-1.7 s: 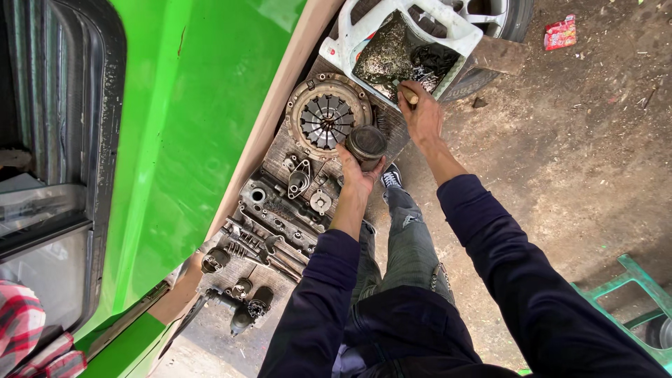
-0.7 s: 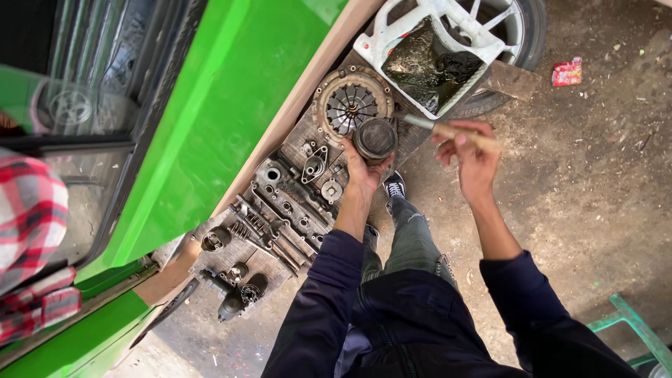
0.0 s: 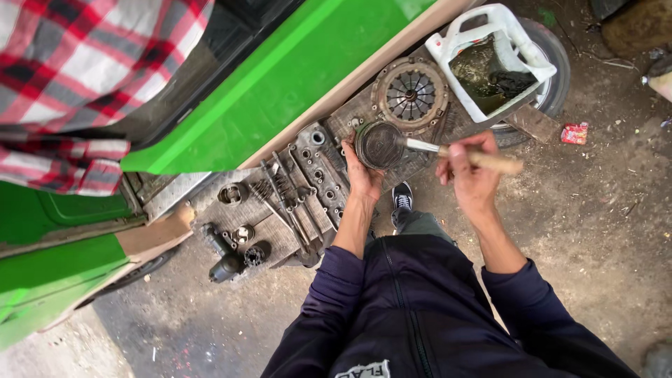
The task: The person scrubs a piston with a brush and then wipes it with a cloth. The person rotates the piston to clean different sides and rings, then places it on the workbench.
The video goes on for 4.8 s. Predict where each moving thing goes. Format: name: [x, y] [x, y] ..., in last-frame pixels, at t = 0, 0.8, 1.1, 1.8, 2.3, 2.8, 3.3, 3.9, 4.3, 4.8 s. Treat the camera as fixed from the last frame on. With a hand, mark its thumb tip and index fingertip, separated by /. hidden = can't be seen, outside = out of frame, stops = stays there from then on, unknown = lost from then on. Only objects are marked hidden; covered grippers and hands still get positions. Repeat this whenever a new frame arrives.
metal piston: [379, 145] [355, 151] [352, 156] [357, 155] [354, 158] [346, 154] [330, 164] [327, 155] [348, 159] [347, 158]
wooden-handled brush: [457, 154] [378, 177] [399, 146] [385, 166] [373, 181] [392, 157] [386, 167] [406, 135] [376, 143] [377, 133]
left hand: [341, 139]/[363, 125] [316, 157]/[330, 139] [313, 156]/[331, 139] [319, 155]/[337, 140] [318, 155]/[341, 140] [308, 166]/[328, 147] [294, 166]/[318, 138] [286, 170]/[301, 146] [310, 151]/[347, 142] [312, 153]/[347, 144]
right hand: [455, 141]/[458, 143] [372, 186]/[368, 176] [393, 148]/[386, 153] [368, 169]/[365, 165] [362, 187]/[357, 182] [372, 164]/[370, 156] [371, 161]/[366, 161] [393, 135]/[385, 136] [360, 146]/[364, 151] [366, 130]/[360, 125]

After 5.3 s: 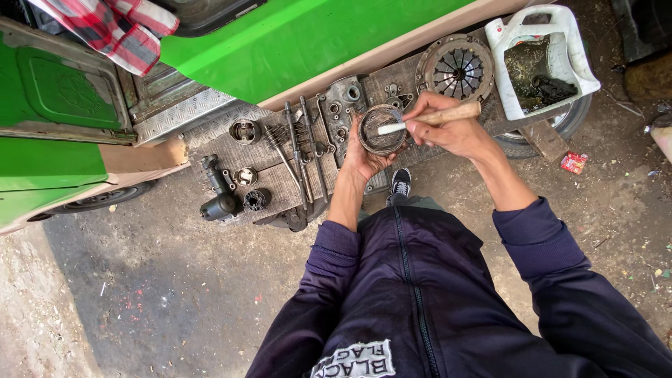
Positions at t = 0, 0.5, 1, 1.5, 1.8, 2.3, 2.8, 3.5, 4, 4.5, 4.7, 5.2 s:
metal piston: [382, 129] [385, 132] [387, 130] [386, 134] [387, 137] [387, 135] [387, 131] [379, 135] [373, 130] [361, 125] [358, 125] [356, 123]
wooden-handled brush: [423, 120] [422, 117] [416, 115] [406, 101] [393, 98] [398, 89] [404, 73] [401, 101] [404, 121] [394, 137] [392, 143] [396, 134]
left hand: [351, 114]/[393, 119] [355, 116]/[393, 122] [358, 114]/[396, 124] [354, 116]/[391, 123] [358, 116]/[391, 125] [354, 117]/[389, 126] [351, 117]/[383, 124] [347, 116]/[380, 120] [337, 120]/[370, 114] [325, 126]/[354, 115] [320, 124]/[350, 107] [318, 127]/[345, 109]
right hand: [406, 127]/[407, 124] [407, 123]/[407, 124] [404, 125]/[401, 120] [393, 119]/[389, 111] [381, 122]/[381, 113] [381, 108]/[382, 108] [390, 96]/[389, 95] [387, 105]/[386, 106] [385, 122]/[387, 115] [380, 132]/[389, 122] [378, 142]/[385, 137] [382, 136]/[388, 128]

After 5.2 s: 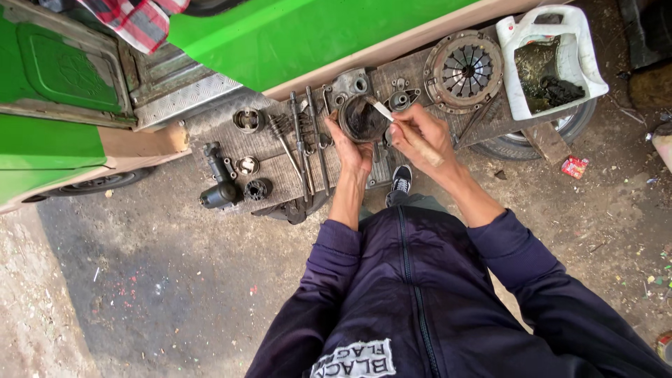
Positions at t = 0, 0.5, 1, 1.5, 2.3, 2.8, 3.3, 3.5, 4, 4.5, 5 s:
metal piston: [362, 119] [355, 112] [351, 116] [356, 117] [360, 128] [358, 125] [359, 131] [357, 129] [362, 130] [406, 119] [415, 146]
wooden-handled brush: [404, 130] [405, 139] [408, 144] [430, 110] [416, 131] [421, 130] [448, 117] [417, 148] [418, 145] [495, 101] [490, 124]
left hand: [324, 121]/[352, 104] [318, 121]/[338, 104] [313, 123]/[330, 104] [319, 122]/[336, 109] [342, 129]/[370, 119] [350, 125]/[376, 117] [355, 122]/[387, 129] [353, 121]/[384, 126] [352, 132]/[376, 123] [395, 118]/[421, 109] [399, 146]/[423, 136]
right hand: [390, 132]/[397, 124] [389, 148]/[395, 140] [393, 146]/[399, 143] [412, 105]/[412, 110] [413, 121]/[407, 127] [413, 117]/[411, 129] [436, 101]/[430, 110] [406, 133]/[408, 144] [399, 131]/[399, 135] [494, 104]/[491, 91] [484, 130]/[487, 120]

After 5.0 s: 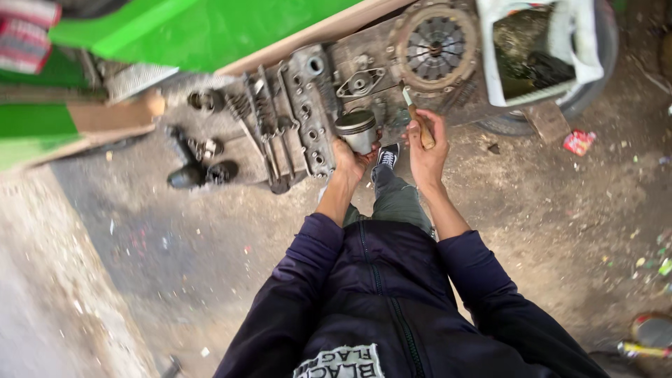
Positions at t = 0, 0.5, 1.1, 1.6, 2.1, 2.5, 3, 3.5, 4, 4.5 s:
metal piston: [357, 130] [290, 156] [286, 151] [287, 151] [271, 172] [265, 237] [263, 245] [268, 244] [271, 233] [266, 215]
wooden-handled brush: [417, 118] [312, 158] [312, 123] [318, 110] [316, 152] stops
dark cloth rag: [281, 186] [281, 186] [281, 186] [281, 186] [281, 186] [281, 186] [258, 161] [270, 160] [279, 160] [245, 189]
left hand: [340, 129]/[366, 119] [270, 166]/[293, 149] [266, 155]/[290, 150] [267, 157]/[287, 150] [257, 187]/[267, 170] [256, 250]/[262, 234] [255, 257]/[263, 241] [260, 256]/[269, 241] [263, 243]/[272, 229] [253, 226]/[266, 212]
right hand: [412, 123]/[418, 112] [312, 153]/[308, 147] [319, 118]/[312, 123] [317, 122]/[322, 106] [267, 175]/[262, 166] [279, 184]/[279, 186] [279, 156]/[286, 168] [299, 161]/[298, 162] [291, 181]/[292, 182] [279, 195]/[280, 190]

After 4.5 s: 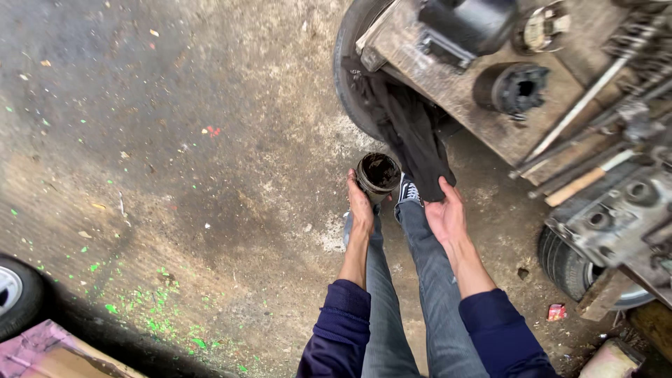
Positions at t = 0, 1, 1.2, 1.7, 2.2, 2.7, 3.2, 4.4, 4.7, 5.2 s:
metal piston: [378, 175] outside outside outside outside outside outside outside outside outside
dark cloth rag: [407, 131] hidden hidden hidden outside hidden hidden outside outside outside
left hand: [348, 173]/[375, 171] outside outside outside outside outside outside outside outside outside
right hand: [444, 180]/[435, 170] outside outside outside unknown

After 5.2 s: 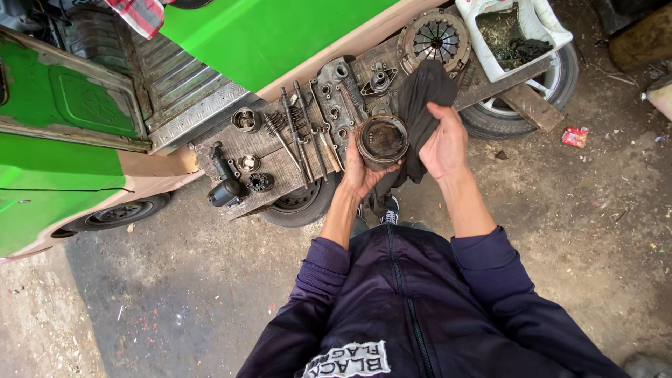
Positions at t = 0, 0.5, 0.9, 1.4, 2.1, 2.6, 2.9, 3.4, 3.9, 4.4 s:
metal piston: [382, 142] [374, 116] [383, 113] [373, 117] [374, 110] [357, 107] [355, 105] stops
dark cloth rag: [421, 116] [425, 117] [399, 125] [384, 132] [391, 107] [369, 107] [366, 116] [375, 115] [377, 107] [374, 104]
left hand: [349, 124]/[397, 134] [338, 106]/[384, 104] [350, 108]/[357, 97] [348, 110]/[366, 101] [358, 108]/[361, 97] [340, 105]/[344, 96] [328, 100]/[340, 91] [332, 101]/[334, 88] [330, 103]/[347, 93] [336, 104]/[336, 91]
right hand: [435, 106]/[428, 88] [469, 95]/[470, 83] [404, 117]/[417, 108] [397, 122]/[392, 118] [377, 112]/[386, 113] [357, 106]/[366, 111] [356, 130]/[363, 128] [366, 123]/[373, 125] [366, 116]/[373, 110] [366, 118]/[365, 111]

